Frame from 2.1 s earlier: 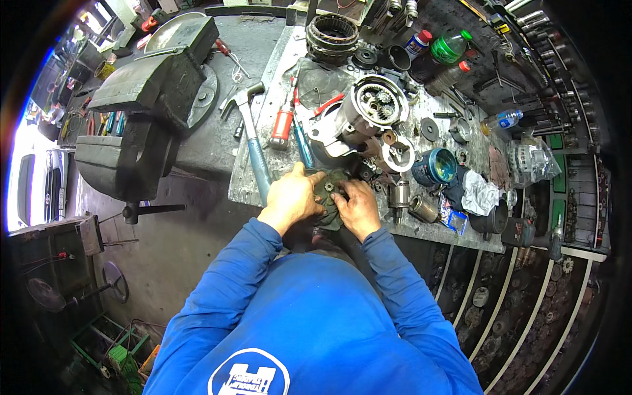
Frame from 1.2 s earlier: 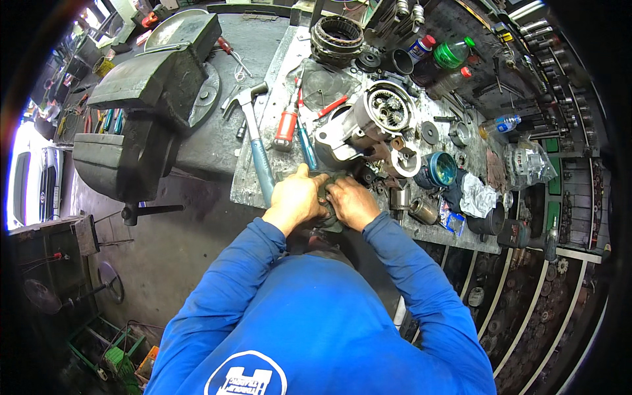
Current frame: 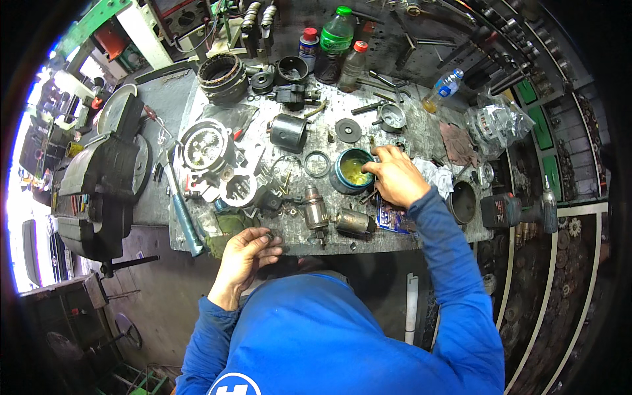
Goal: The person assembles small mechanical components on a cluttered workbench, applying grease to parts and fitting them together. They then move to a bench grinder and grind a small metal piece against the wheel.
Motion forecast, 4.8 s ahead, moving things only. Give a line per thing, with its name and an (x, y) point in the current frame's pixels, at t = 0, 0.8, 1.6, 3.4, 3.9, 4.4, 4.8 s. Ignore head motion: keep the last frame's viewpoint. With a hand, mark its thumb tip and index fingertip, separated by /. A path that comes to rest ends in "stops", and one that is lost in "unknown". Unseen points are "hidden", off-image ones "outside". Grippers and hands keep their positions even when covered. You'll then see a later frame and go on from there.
small metal planet gear: (270, 237) (257, 246) (243, 242) (233, 240) (241, 243) (244, 238) (236, 241)
left hand: (263, 237)/(267, 231) (252, 246)/(256, 229) (240, 246)/(236, 236) (235, 248)/(231, 236) (243, 252)/(239, 240) (243, 247)/(241, 235) (233, 246)/(234, 235)
right hand: (381, 181)/(367, 168) (346, 230)/(331, 186) (262, 269)/(243, 242) (373, 190)/(368, 172) (359, 209)/(356, 162) (266, 280)/(248, 230) (270, 275)/(255, 234)

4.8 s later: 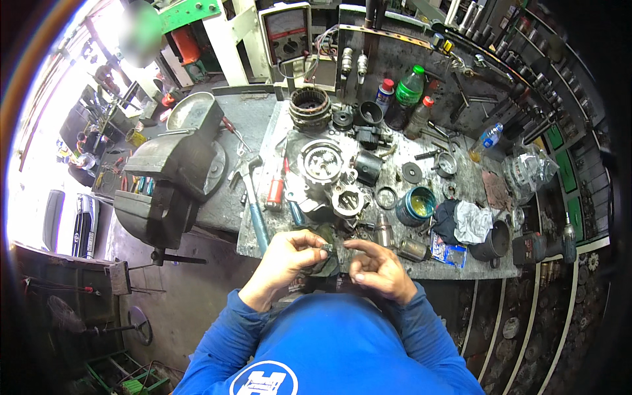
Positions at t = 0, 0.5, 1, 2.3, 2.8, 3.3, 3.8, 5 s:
small metal planet gear: (327, 248) hidden hidden (317, 245) (315, 241) hidden hidden hidden
left hand: (325, 251)/(325, 243) (312, 161)/(309, 154) (301, 155)/(297, 147) (305, 248)/(311, 234) (308, 247)/(309, 233) (303, 162)/(301, 145) (304, 164)/(304, 151) (303, 161)/(310, 148)
right hand: (354, 280)/(343, 245) (369, 275)/(368, 243) (401, 270)/(405, 245) (408, 253)/(400, 210) (328, 284)/(321, 232) (383, 263)/(386, 237) (406, 266)/(409, 248) (366, 244)/(369, 234)

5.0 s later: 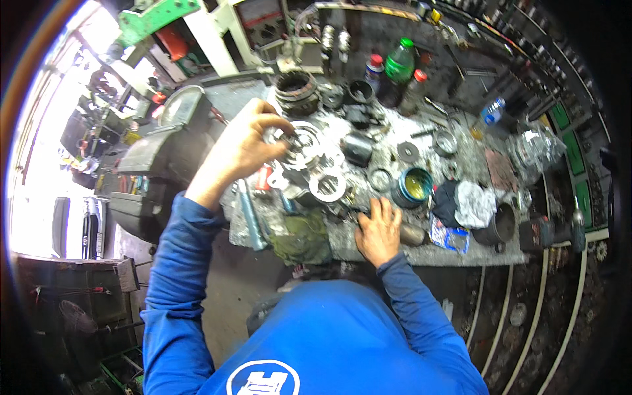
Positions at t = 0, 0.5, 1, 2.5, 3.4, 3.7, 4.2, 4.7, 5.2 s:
small metal planet gear: hidden (287, 142) hidden (352, 227) (323, 234) (300, 225) (310, 225) (307, 230) (310, 232)
left hand: (282, 147)/(288, 132) (286, 151)/(287, 136) (285, 155)/(284, 123) (349, 233)/(349, 228) (322, 243)/(323, 230) (300, 236)/(297, 222) (308, 233)/(306, 220) (306, 238)/(304, 224) (309, 239)/(309, 226)
right hand: (361, 229)/(363, 218) (361, 230)/(364, 220) (380, 243)/(386, 231) (357, 243)/(360, 223) (440, 194)/(428, 177) (374, 246)/(365, 201) (330, 257)/(321, 218) (330, 262)/(315, 228) (324, 262)/(310, 225)

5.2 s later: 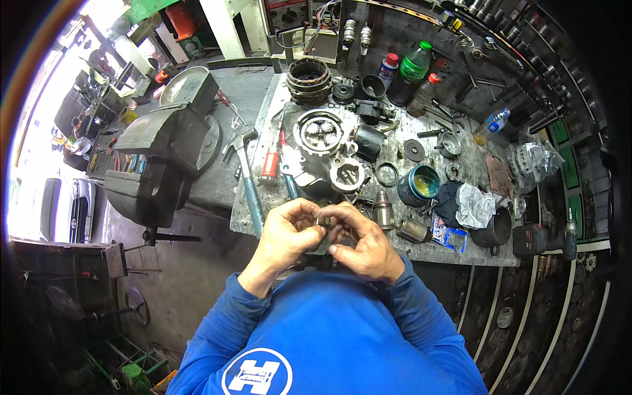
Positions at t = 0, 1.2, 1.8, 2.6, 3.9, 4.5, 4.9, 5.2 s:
small metal planet gear: (322, 221) (325, 219) (316, 201) (302, 147) (305, 209) (314, 212) (289, 165) (307, 141)
left hand: (320, 229)/(321, 215) (315, 217)/(315, 221) (304, 201)/(312, 209) (298, 161)/(295, 146) (305, 220)/(280, 182) (314, 223)/(291, 177) (290, 176)/(283, 156) (305, 149)/(309, 133)
right hand: (336, 253)/(324, 215) (326, 232)/(322, 208) (326, 241)/(321, 197) (419, 205)/(420, 187) (416, 222)/(405, 184) (341, 242)/(325, 209) (370, 241)/(372, 213) (378, 243)/(382, 219)

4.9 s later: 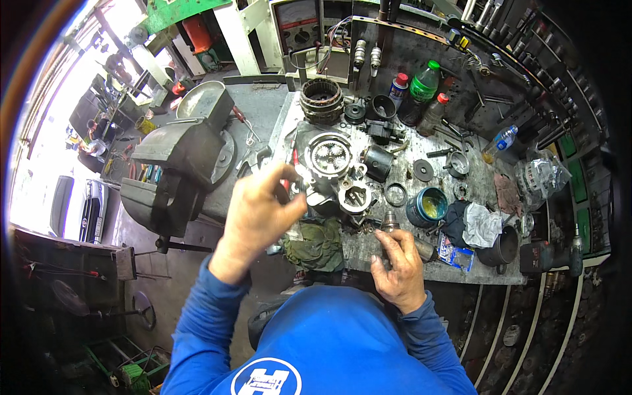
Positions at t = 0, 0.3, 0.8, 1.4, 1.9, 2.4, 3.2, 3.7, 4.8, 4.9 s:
small metal planet gear: (299, 186) (319, 163) hidden hidden hidden (324, 162) stops
left hand: (300, 196)/(294, 178) (315, 171)/(320, 155) (314, 168)/(320, 157) (314, 162)/(325, 156) (314, 169)/(323, 161) (317, 208)/(319, 161) (283, 202)/(278, 151) (285, 245)/(275, 204) (335, 239)/(360, 230) (339, 231)/(369, 232)
right hand: (376, 260)/(378, 233) (384, 262)/(389, 238) (388, 263)/(392, 244) (377, 259)/(379, 242) (377, 259)/(379, 242) (353, 229)/(360, 184) (347, 208)/(340, 163) (344, 196)/(346, 140) (467, 255)/(475, 241) (470, 256)/(475, 243)

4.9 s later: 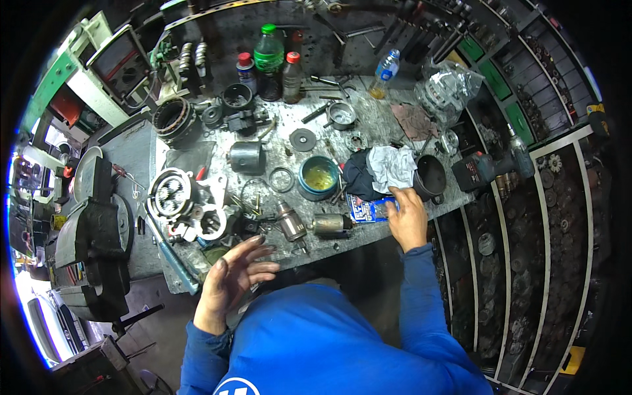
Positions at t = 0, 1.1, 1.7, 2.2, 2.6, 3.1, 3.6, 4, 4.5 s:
dark navy and red rag: (357, 174) (387, 158) (294, 245) (242, 260) (191, 250) (213, 249) (199, 253) stops
steel starter drive pinion: (290, 222) (290, 222) (290, 222) (290, 222) (290, 222) (283, 201) (284, 152) (280, 155) (280, 155)
left hand: (216, 261)/(259, 238) (266, 208)/(303, 197) (295, 240)/(301, 248) (250, 261)/(252, 266) (199, 258)/(196, 259) (217, 267)/(214, 253) (221, 275)/(198, 255) (247, 267)/(238, 254) (258, 241)/(248, 247)
right hand: (392, 204)/(392, 189) (394, 164)/(383, 149) (308, 255)/(299, 243) (264, 272)/(265, 262) (289, 237)/(301, 192) (284, 222)/(292, 168) (298, 161)/(272, 127) (281, 200)/(272, 178) (278, 202)/(269, 190)

